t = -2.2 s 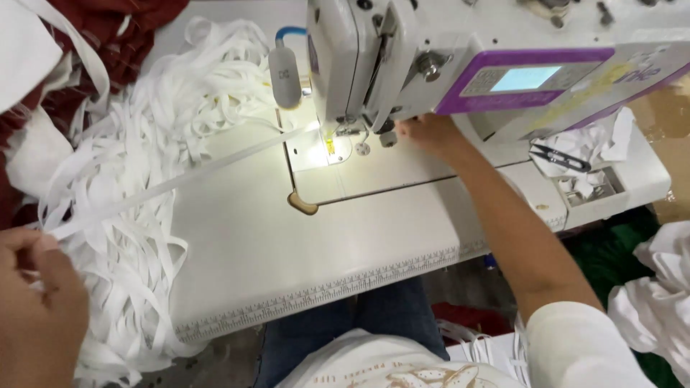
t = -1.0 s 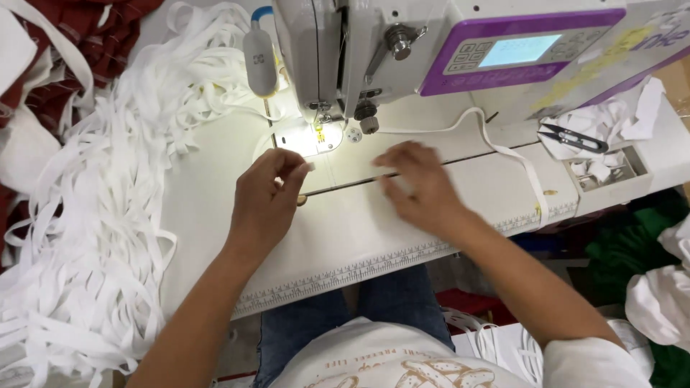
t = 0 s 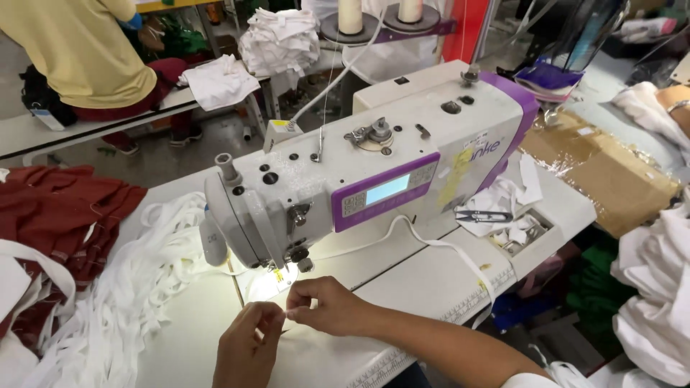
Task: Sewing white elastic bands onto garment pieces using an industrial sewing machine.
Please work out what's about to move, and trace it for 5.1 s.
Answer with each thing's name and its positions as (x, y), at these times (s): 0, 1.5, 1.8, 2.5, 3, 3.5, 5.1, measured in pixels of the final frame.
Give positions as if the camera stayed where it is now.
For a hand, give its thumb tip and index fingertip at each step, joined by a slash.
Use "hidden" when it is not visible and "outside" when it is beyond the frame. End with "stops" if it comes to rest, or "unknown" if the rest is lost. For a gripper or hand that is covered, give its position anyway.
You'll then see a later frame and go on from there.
long white elastic band: (286, 314) (285, 298) (284, 296) (284, 292) (275, 300) (277, 297) (282, 305)
left hand: (280, 317)/(281, 323) (276, 301)/(269, 307) (276, 301)/(271, 309) (280, 298)/(273, 306) (260, 316)/(266, 312) (268, 325)/(277, 311) (274, 324)/(266, 324)
right hand: (289, 312)/(295, 315) (302, 313)/(302, 309) (298, 313)/(294, 304) (299, 307)/(295, 297) (300, 311)/(289, 302) (297, 310)/(284, 304) (294, 334)/(291, 324)

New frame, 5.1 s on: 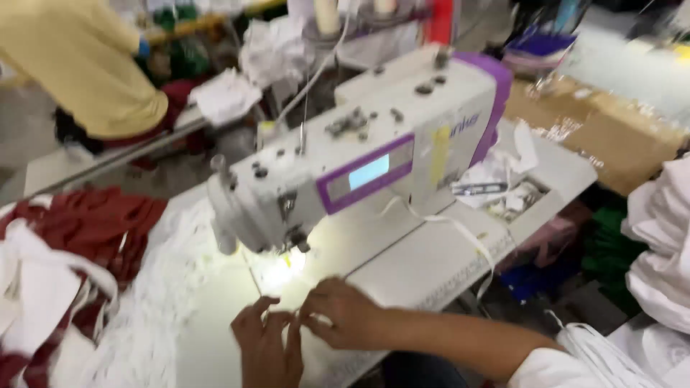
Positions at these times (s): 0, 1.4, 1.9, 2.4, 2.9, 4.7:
long white elastic band: (295, 314) (334, 311) (317, 323) (329, 326) (307, 322) (193, 356)
right hand: (309, 339)/(305, 331) outside (331, 375)/(316, 358) (322, 370)/(320, 376) (311, 363)/(316, 369) (337, 259)/(341, 263)

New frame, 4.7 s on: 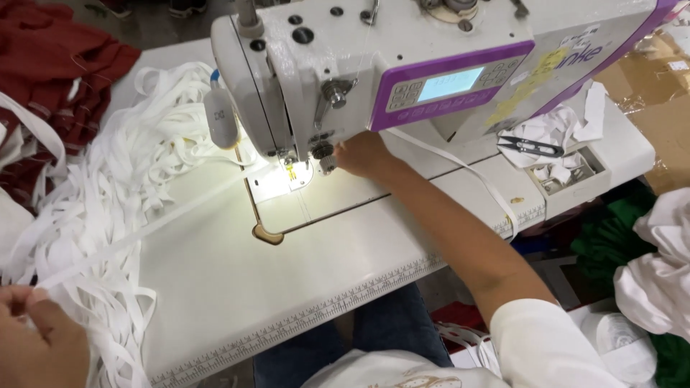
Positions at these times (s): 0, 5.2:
long white elastic band: (167, 219) (345, 160)
left hand: (40, 294)/(39, 294) (160, 258)/(137, 244)
right hand: (347, 153)/(353, 159) (479, 171)/(479, 154)

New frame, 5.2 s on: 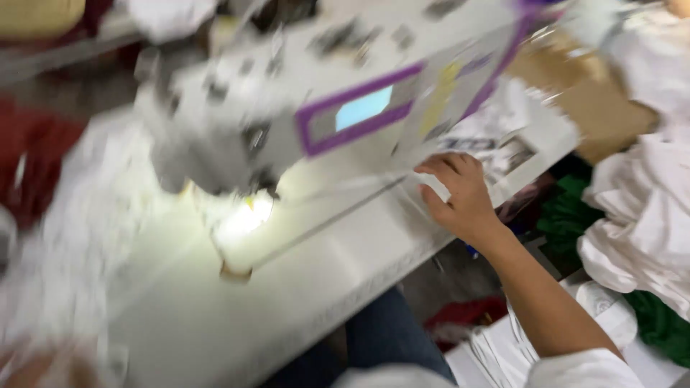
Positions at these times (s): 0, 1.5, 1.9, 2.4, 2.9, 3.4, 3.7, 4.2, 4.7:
long white elastic band: (296, 202) (282, 266) (269, 235) (253, 234) (261, 235) stops
left hand: (123, 339)/(97, 329) (263, 239)/(256, 237) (259, 234)/(254, 239) (238, 232)/(237, 230) (250, 244)/(254, 234) (228, 249)/(245, 234) (229, 249)/(247, 236) (236, 267)/(251, 234) (239, 246)/(250, 232)
right hand: (418, 187)/(414, 172) (296, 248)/(301, 253) (282, 233)/(274, 231) (274, 229)/(261, 224) (277, 233)/(263, 226) (285, 246)/(269, 225) (274, 232)/(274, 226) stops

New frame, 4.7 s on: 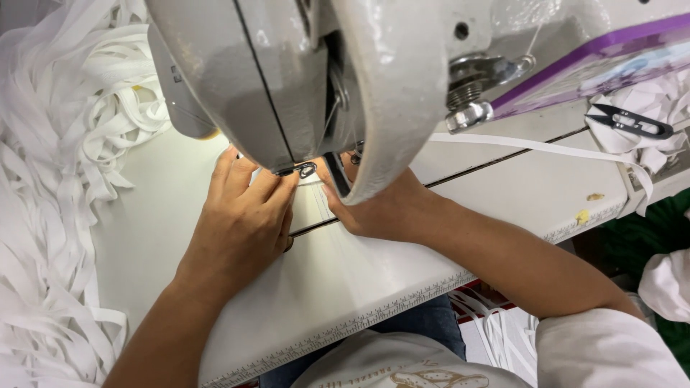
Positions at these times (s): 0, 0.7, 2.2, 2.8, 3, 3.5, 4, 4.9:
long white elastic band: (308, 181) (308, 181) (305, 176) (305, 174) (303, 172) (295, 193) (311, 207) (350, 320)
left hand: (275, 194)/(292, 176) (281, 189)/(288, 187) (259, 199)/(273, 191) (264, 182)/(284, 174) (255, 183)/(281, 165) (272, 170)/(281, 170) (291, 204)/(292, 202) (333, 329)/(334, 326)
right hand: (325, 186)/(329, 172) (326, 185)/(351, 185) (325, 189)/(323, 164) (325, 187)/(319, 155) (329, 179)/(317, 151) (335, 208)/(309, 193) (320, 216)/(299, 186) (346, 330)/(365, 346)

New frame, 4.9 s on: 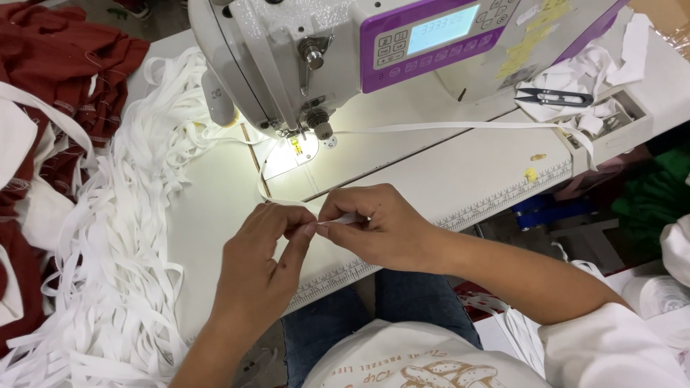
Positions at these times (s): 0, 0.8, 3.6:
long white elastic band: (321, 223) (308, 212) (313, 219)
left hand: (310, 227)/(314, 232) (314, 236)/(318, 243) (298, 236)/(301, 238)
right hand: (318, 226)/(332, 239) (330, 230)/(331, 236) (401, 290)/(399, 290)

